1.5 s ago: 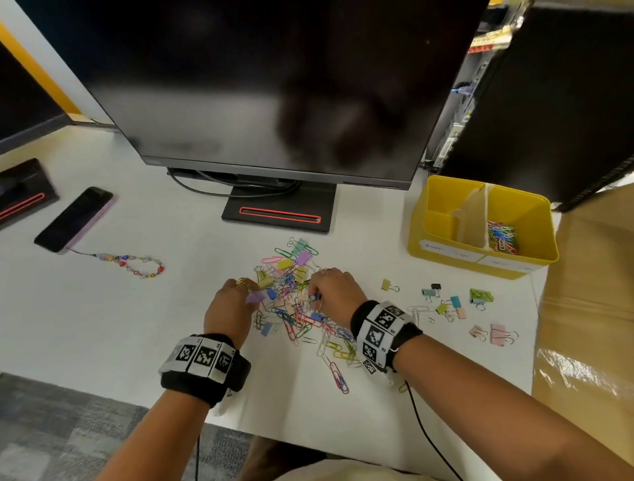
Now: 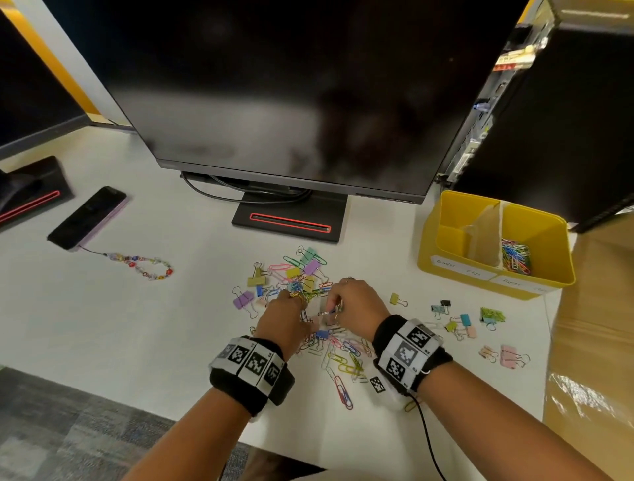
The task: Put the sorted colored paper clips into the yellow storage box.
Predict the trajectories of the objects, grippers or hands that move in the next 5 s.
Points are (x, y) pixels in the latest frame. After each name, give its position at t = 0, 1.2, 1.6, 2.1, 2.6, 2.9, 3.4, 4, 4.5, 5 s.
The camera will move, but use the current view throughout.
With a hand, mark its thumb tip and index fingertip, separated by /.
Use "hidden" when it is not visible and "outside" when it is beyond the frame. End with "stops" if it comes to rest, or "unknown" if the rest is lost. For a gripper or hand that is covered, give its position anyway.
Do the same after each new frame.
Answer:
bunch of colored paper clips: (337, 349) (337, 349) (337, 349) (337, 349) (308, 346) (335, 365) (367, 382) (416, 376) (419, 353) (564, 230)
left hand: (317, 322)/(304, 302) (271, 338)/(273, 328) (276, 337)/(267, 322) (285, 346)/(256, 321) (257, 350)/(236, 312) (259, 325)/(275, 299) (330, 374)/(332, 342) (387, 388)/(384, 335) (383, 340)/(385, 341) (553, 231)/(546, 233)
right hand: (331, 317)/(328, 314) (348, 299)/(339, 302) (317, 333)/(315, 327) (333, 303)/(313, 296) (308, 335)/(282, 323) (357, 349)/(329, 340) (399, 371)/(358, 352) (425, 391)/(439, 348) (457, 380)/(433, 367) (571, 241)/(570, 236)

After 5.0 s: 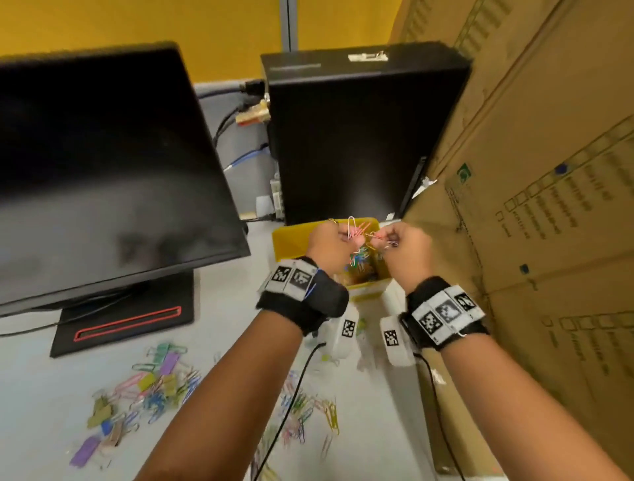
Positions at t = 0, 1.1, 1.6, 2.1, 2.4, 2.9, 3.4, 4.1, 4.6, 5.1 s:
purple binder clip: (169, 363) (169, 363) (169, 363) (169, 363) (170, 363) (171, 362) (188, 349) (202, 329) stops
yellow binder clip: (148, 381) (148, 381) (148, 381) (148, 381) (148, 381) (148, 381) (148, 381) (145, 392) (149, 397) (208, 335)
bunch of colored paper clips: (360, 241) (353, 265) (353, 265) (353, 265) (353, 265) (353, 265) hidden hidden hidden hidden
left hand: (359, 240)/(357, 243) (231, 369)/(258, 334) (184, 424)/(201, 378) (156, 394)/(163, 390) (176, 387)/(176, 366) (137, 393)/(144, 390) (78, 410)/(90, 399) (123, 404)/(121, 374) (121, 408)/(118, 383) (134, 394)/(133, 384)
right hand: (378, 241)/(375, 238) (311, 382)/(294, 388) (241, 377)/(208, 358) (215, 393)/(189, 387) (229, 389)/(233, 393) (175, 363)/(183, 355) (203, 342)/(201, 338) (148, 382)/(156, 378) (143, 402)/(152, 390) (211, 336)/(205, 333)

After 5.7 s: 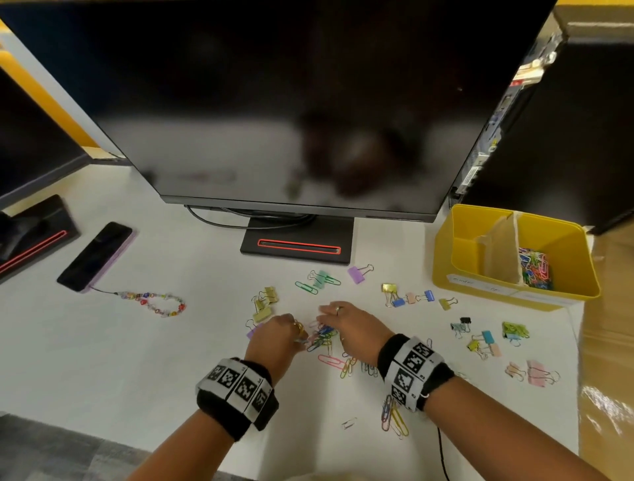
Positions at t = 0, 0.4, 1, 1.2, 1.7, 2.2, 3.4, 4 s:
bunch of colored paper clips: (322, 339) (327, 352) (330, 358) (332, 356) (377, 377) (399, 384) (436, 362) (563, 252)
left hand: (306, 336)/(307, 330) (273, 351)/(272, 347) (277, 347)/(280, 337) (290, 357)/(292, 351) (347, 375)/(345, 365) (363, 424)/(359, 409) (403, 344)/(402, 342) (578, 236)/(555, 252)
right hand: (349, 330)/(316, 312) (317, 308)/(289, 283) (326, 324)/(308, 298) (346, 345)/(326, 322) (413, 351)/(391, 330) (454, 438)/(454, 387) (485, 370)/(478, 365) (567, 259)/(554, 248)

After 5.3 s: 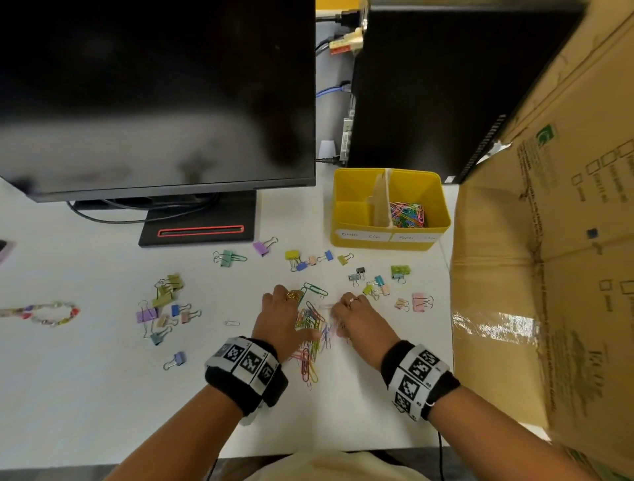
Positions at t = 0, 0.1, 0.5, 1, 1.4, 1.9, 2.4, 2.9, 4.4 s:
bunch of colored paper clips: (313, 322) (318, 315) (343, 295) (421, 199) (413, 209) hidden hidden hidden hidden
bunch of colored paper clips: hidden hidden hidden hidden (319, 337) (319, 337) (314, 337) (312, 338) (416, 210)
left hand: (320, 329)/(298, 293) (315, 322)/(306, 293) (307, 292)/(315, 288) (422, 194)/(416, 193) (347, 249)/(355, 244) (299, 326)/(311, 311) (306, 352)/(298, 343) (325, 355)/(293, 315) (358, 217)/(364, 214)
right hand: (346, 325)/(335, 313) (362, 328)/(344, 318) (376, 297)/(365, 295) (425, 207)/(418, 207) (404, 308)/(383, 316) (385, 356)/(363, 337) (343, 317)/(331, 309) (335, 336)/(322, 309) (394, 300)/(383, 294)

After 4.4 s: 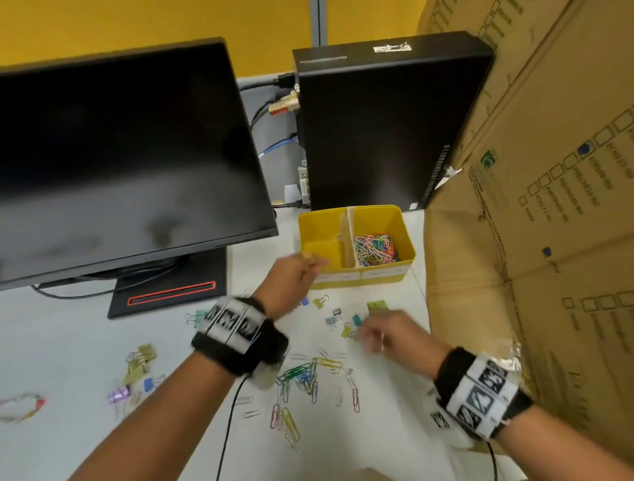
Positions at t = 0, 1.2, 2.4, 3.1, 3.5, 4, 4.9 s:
bunch of colored paper clips: (302, 382) (309, 383) (387, 240) (373, 251) hidden hidden hidden
bunch of colored paper clips: hidden hidden (319, 389) (319, 389) (319, 389) (314, 386) (299, 389)
left hand: (319, 265)/(328, 259) (303, 400)/(293, 369) (389, 235)/(375, 237) (299, 397)/(295, 392) (254, 403)/(250, 373) (308, 425)/(283, 371) (276, 393)/(282, 381)
right hand: (370, 343)/(358, 338) (325, 362)/(315, 359) (393, 249)/(384, 236) (349, 371)/(334, 329) (348, 375)/(334, 357) (321, 401)/(320, 346) (318, 375)/(306, 370)

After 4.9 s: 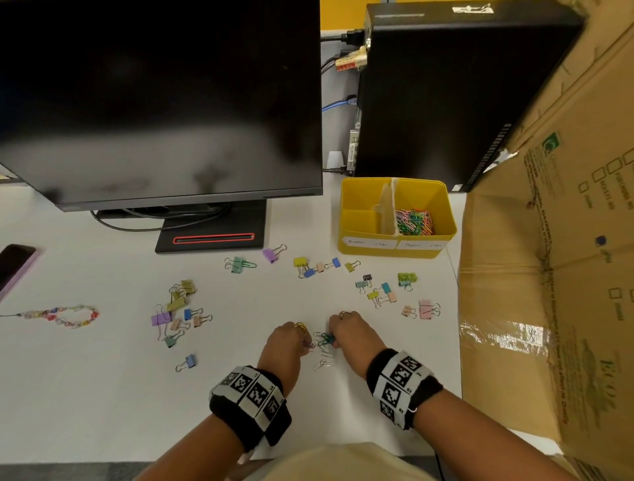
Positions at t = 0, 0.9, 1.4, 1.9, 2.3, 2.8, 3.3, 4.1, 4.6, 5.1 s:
bunch of colored paper clips: (324, 341) (424, 200) (418, 217) hidden hidden hidden hidden hidden hidden hidden
small bunch of silver paper clips: hidden (327, 347) (327, 347) (333, 344) (333, 338) (330, 335) (367, 323) (347, 344) stops
left hand: (303, 341)/(308, 332) (424, 201)/(419, 198) (352, 270)/(353, 254) (316, 348)/(319, 344) (312, 342)/(316, 337) (307, 345)/(319, 337) (317, 373)/(326, 348) (302, 361)/(295, 347) (296, 362)/(294, 368) (291, 357)/(292, 363)
right hand: (344, 331)/(332, 325) (431, 211)/(431, 203) (398, 312)/(378, 306) (353, 338)/(343, 333) (352, 382)/(345, 358) (357, 381)/(347, 355) (359, 318)/(348, 308) (339, 357)/(331, 334) (338, 353)/(334, 346) (361, 347)/(343, 349)

